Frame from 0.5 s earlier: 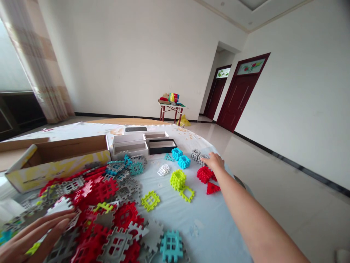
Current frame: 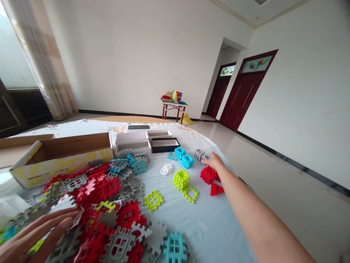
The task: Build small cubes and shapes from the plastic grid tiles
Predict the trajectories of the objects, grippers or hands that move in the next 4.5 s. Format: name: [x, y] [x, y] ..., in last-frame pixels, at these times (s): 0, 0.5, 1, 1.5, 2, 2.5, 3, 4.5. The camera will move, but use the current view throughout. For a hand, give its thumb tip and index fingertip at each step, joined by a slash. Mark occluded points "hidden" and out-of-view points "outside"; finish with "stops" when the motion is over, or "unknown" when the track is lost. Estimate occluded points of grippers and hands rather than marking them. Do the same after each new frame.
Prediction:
small lime square frame tile: [153, 200] [153, 200] [153, 200] [155, 199] [156, 199] [195, 190] [191, 194] [186, 198]
right hand: [203, 162]/[210, 153] [203, 163]/[209, 152] [163, 200]/[151, 194] [158, 194]/[152, 190] [155, 207]/[153, 189] [194, 194]/[195, 177] [190, 200]/[193, 178] [178, 182]/[185, 161]

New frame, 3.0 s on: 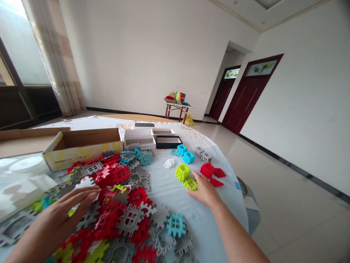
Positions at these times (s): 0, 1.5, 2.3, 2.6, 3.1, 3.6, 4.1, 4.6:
left hand: [93, 204]/[99, 193] [91, 204]/[99, 194] [96, 202]/[102, 196] [87, 198]/[93, 193] [76, 194]/[84, 190] [85, 197]/[93, 192] [87, 197]/[94, 192] [71, 194]/[81, 191]
right hand: [190, 190]/[193, 171] [180, 174]/[187, 156] [187, 177]/[191, 161] [131, 231]/[127, 204] outside [150, 251]/[144, 204] outside/[146, 218] outside/[98, 233]

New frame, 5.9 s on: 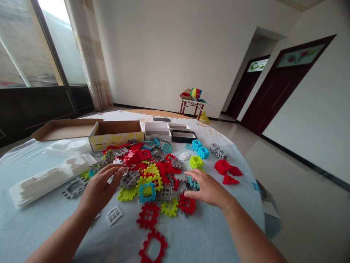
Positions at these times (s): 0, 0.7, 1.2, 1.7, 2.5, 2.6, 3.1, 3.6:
blue arch frame tile: [147, 192] [147, 192] [147, 192] [134, 188] [161, 169] [161, 169] [160, 171] [161, 174]
large blue window tile: [193, 182] [178, 180] [173, 186] hidden hidden hidden hidden hidden
left hand: [125, 173]/[129, 170] [159, 252]/[176, 204] [139, 179]/[143, 164] [123, 169]/[126, 163] [121, 171]/[125, 164] stops
right hand: [185, 196]/[183, 174] [180, 196]/[173, 177] [181, 193]/[171, 183] [138, 202]/[134, 188] [159, 173]/[165, 160] [156, 179]/[163, 164] [156, 189]/[159, 171] [156, 180]/[160, 175]

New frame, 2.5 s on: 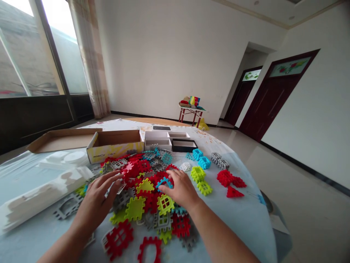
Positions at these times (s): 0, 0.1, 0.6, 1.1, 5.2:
right hand: [160, 187]/[166, 172] [157, 194]/[164, 177] [157, 205]/[160, 184] [157, 196]/[162, 189] [168, 176]/[167, 167]

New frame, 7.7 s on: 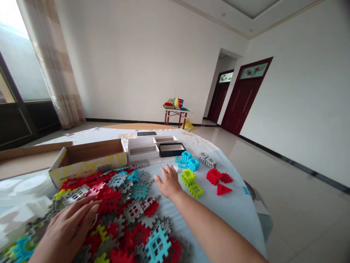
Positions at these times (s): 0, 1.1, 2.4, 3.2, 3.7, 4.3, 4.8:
blue triangle tile: [133, 176] [133, 176] [136, 178] [165, 195] [166, 195] [167, 196] [176, 162]
left hand: [96, 216]/[101, 204] [98, 216]/[102, 204] [91, 215]/[96, 204] stops
right hand: [155, 177]/[160, 169] [166, 174]/[166, 168] [140, 184]/[131, 179] [164, 189]/[160, 184] [180, 166]/[178, 167] [165, 189]/[164, 182] [174, 168]/[175, 162]

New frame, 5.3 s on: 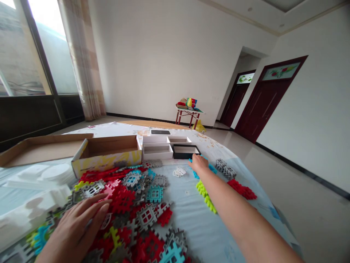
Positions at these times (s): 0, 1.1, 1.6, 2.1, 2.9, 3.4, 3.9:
small blue grid tile: [155, 194] [155, 194] [155, 194] [167, 205] [173, 206] [178, 197] [197, 167]
left hand: [103, 217]/[111, 203] [109, 214]/[114, 202] [110, 214]/[115, 202] [109, 215]/[115, 202] stops

